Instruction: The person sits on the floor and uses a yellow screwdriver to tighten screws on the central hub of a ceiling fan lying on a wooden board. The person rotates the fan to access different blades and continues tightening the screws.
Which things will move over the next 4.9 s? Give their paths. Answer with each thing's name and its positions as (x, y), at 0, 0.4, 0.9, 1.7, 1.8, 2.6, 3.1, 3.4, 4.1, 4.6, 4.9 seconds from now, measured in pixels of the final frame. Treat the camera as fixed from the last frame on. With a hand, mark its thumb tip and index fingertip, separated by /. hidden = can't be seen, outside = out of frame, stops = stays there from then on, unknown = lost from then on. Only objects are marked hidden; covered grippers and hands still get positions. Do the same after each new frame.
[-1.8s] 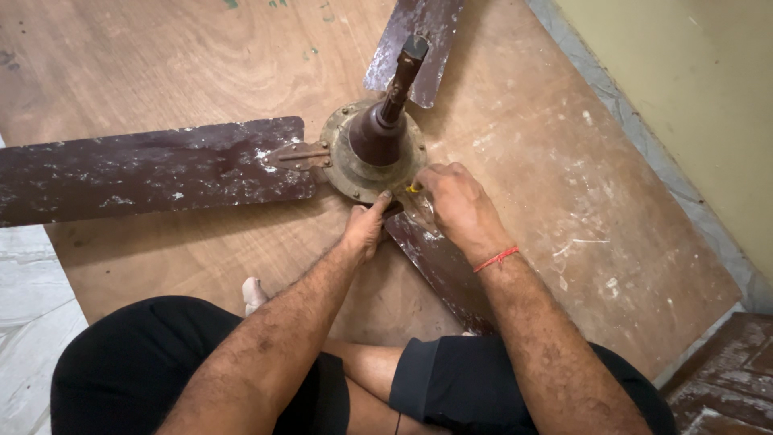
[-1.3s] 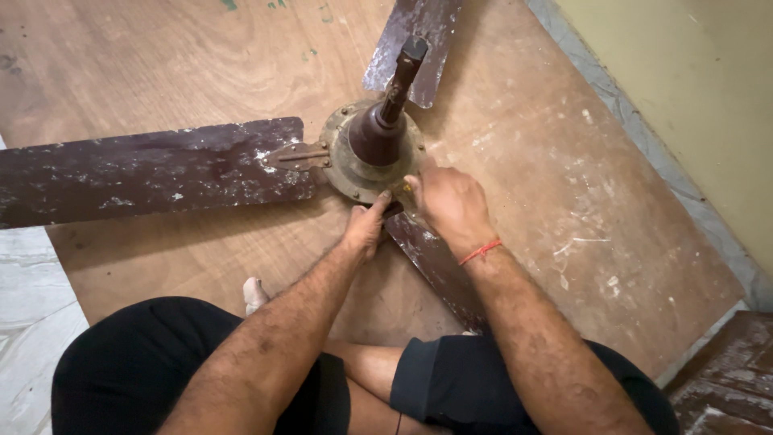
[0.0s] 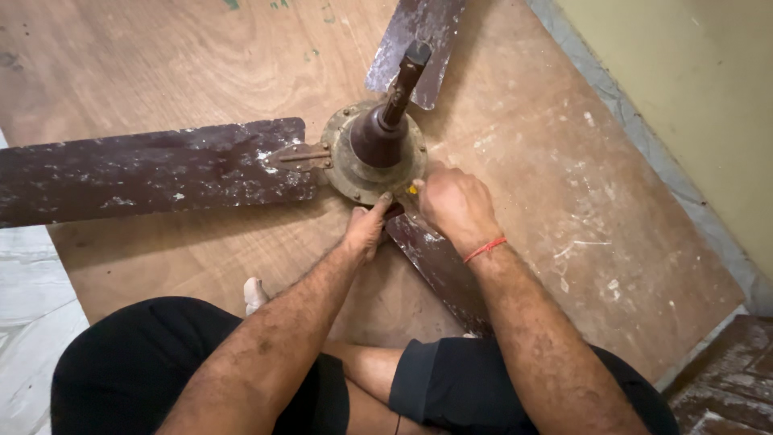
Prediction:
yellow screwdriver: (413, 188) (415, 190) (420, 187) (412, 191) (423, 184) (411, 186) (407, 191) (409, 191) (410, 194) (440, 175) (436, 176)
right hand: (420, 180)/(434, 178) (419, 180)/(440, 182) (418, 191)/(437, 175) (415, 182)/(437, 180) (416, 186)/(437, 177) (415, 182)/(430, 174) (412, 184)/(430, 183) (411, 182)/(429, 181) (414, 188)/(431, 183) (456, 177)/(444, 167) (457, 178)/(439, 167)

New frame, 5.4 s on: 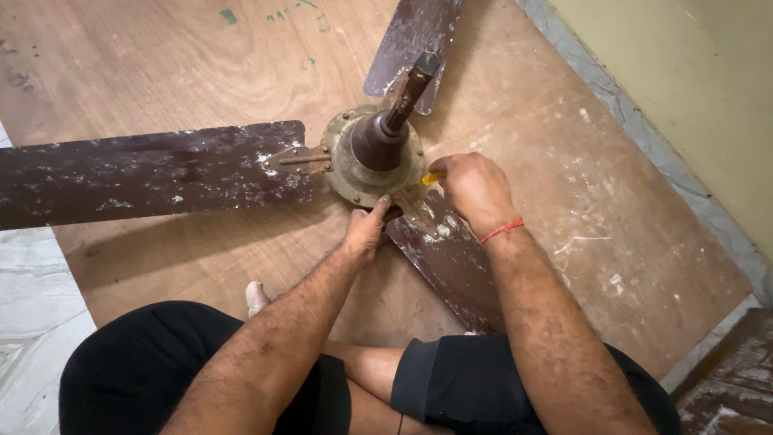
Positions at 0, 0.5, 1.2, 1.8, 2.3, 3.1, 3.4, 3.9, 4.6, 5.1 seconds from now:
left hand: (386, 198)/(393, 204) (387, 197)/(393, 204) (385, 197)/(393, 206) (382, 206)/(387, 221) (386, 206)/(396, 217) stops
right hand: (452, 185)/(433, 171) (426, 175)/(442, 167) (429, 174)/(443, 169) (435, 184)/(449, 180) (442, 179)/(450, 182) (442, 177)/(454, 187) (450, 176)/(452, 184) (431, 183)/(450, 183) (435, 185)/(450, 189) (438, 182)/(448, 176)

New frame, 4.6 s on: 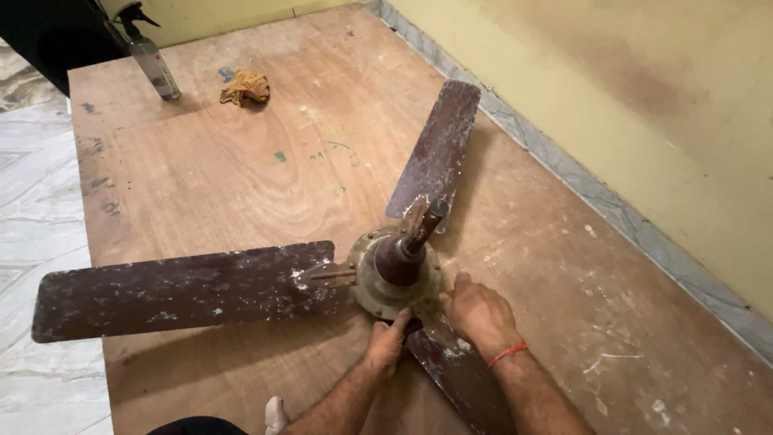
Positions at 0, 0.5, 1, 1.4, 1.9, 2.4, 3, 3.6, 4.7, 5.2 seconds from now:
yellow screwdriver: (444, 295) (442, 296) (443, 297) (438, 292) (438, 293) (440, 290) (436, 289) (437, 279) (430, 289) (429, 291)
right hand: (449, 296)/(465, 300) (452, 294)/(461, 288) (463, 289)/(468, 292) (445, 281)/(458, 288) (441, 279)/(455, 292) (443, 285)/(454, 286) (441, 277)/(457, 288) (432, 286)/(436, 270) (431, 292)/(435, 278) (430, 292)/(429, 278)

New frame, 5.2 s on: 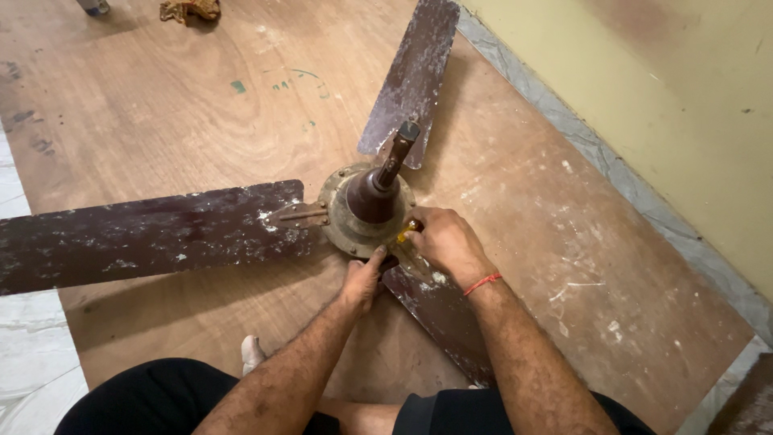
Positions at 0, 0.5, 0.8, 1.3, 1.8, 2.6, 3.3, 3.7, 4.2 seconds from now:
yellow screwdriver: (406, 233) (405, 233) (420, 226) (455, 227) (429, 217) (329, 234) (333, 250) stops
left hand: (382, 247)/(388, 257) (383, 247)/(391, 256) (382, 247)/(391, 255) (380, 246)/(388, 252) (363, 265)/(352, 274) (343, 244)/(324, 249) (317, 262)/(319, 244) (321, 262)/(321, 247) (325, 261)/(325, 250)
right hand: (407, 234)/(405, 220) (410, 235)/(407, 220) (425, 228)/(428, 222) (462, 237)/(471, 234) (440, 236)/(443, 238) (386, 310)/(408, 250) (413, 307)/(411, 251) (418, 309)/(412, 247) (421, 305)/(413, 243)

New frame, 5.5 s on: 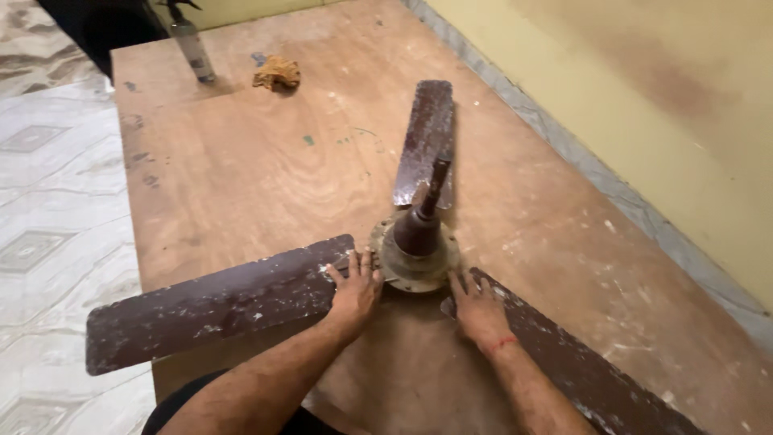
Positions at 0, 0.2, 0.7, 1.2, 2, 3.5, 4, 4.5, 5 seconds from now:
yellow screwdriver: (384, 280) (386, 281) (383, 280) (383, 279) (381, 278) (414, 287) (441, 269) (442, 273) (437, 276)
left hand: (370, 285)/(370, 271) (372, 288)/(370, 272) (368, 286)/(367, 271) (364, 288)/(366, 272) (367, 283)/(366, 272) (414, 280)/(426, 281) (406, 282)/(400, 287) (423, 301)/(427, 305) (423, 305)/(413, 293)
right hand: (459, 305)/(453, 269) (464, 305)/(454, 270) (461, 308)/(450, 270) (463, 316)/(449, 269) (444, 316)/(448, 277) (423, 307)/(425, 312) (453, 274)/(457, 270) (449, 280)/(441, 266) (443, 281)/(436, 270)

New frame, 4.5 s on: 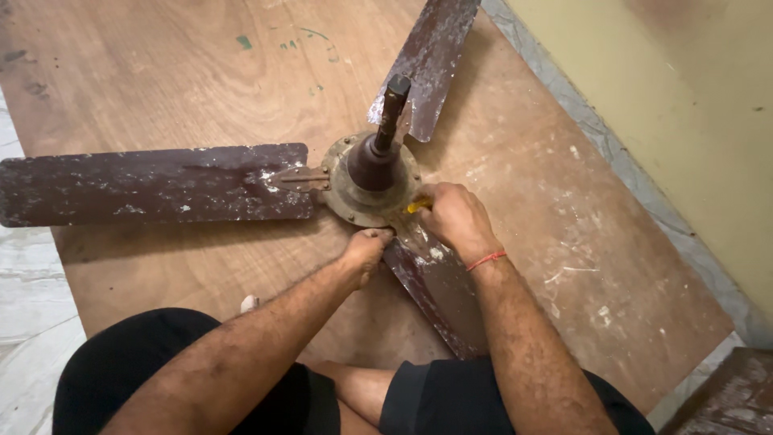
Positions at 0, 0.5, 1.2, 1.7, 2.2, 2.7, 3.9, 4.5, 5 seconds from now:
yellow screwdriver: (417, 205) (411, 209) (397, 215) (398, 213) (403, 210) (399, 214) (391, 207) stops
left hand: (392, 233)/(396, 236) (392, 237)/(382, 226) (394, 241)/(388, 215) (393, 240)/(388, 215) (393, 240)/(388, 215) (394, 240)/(388, 215) (396, 220)/(389, 202) (398, 216)/(398, 206) (401, 213)/(400, 197)
right hand: (424, 213)/(415, 197) (417, 214)/(410, 201) (400, 208)/(419, 209) (403, 203)/(406, 202) (407, 198)/(422, 201) (403, 196)/(425, 192) (400, 206)/(397, 190) (396, 199)/(418, 200) (401, 200)/(407, 182)

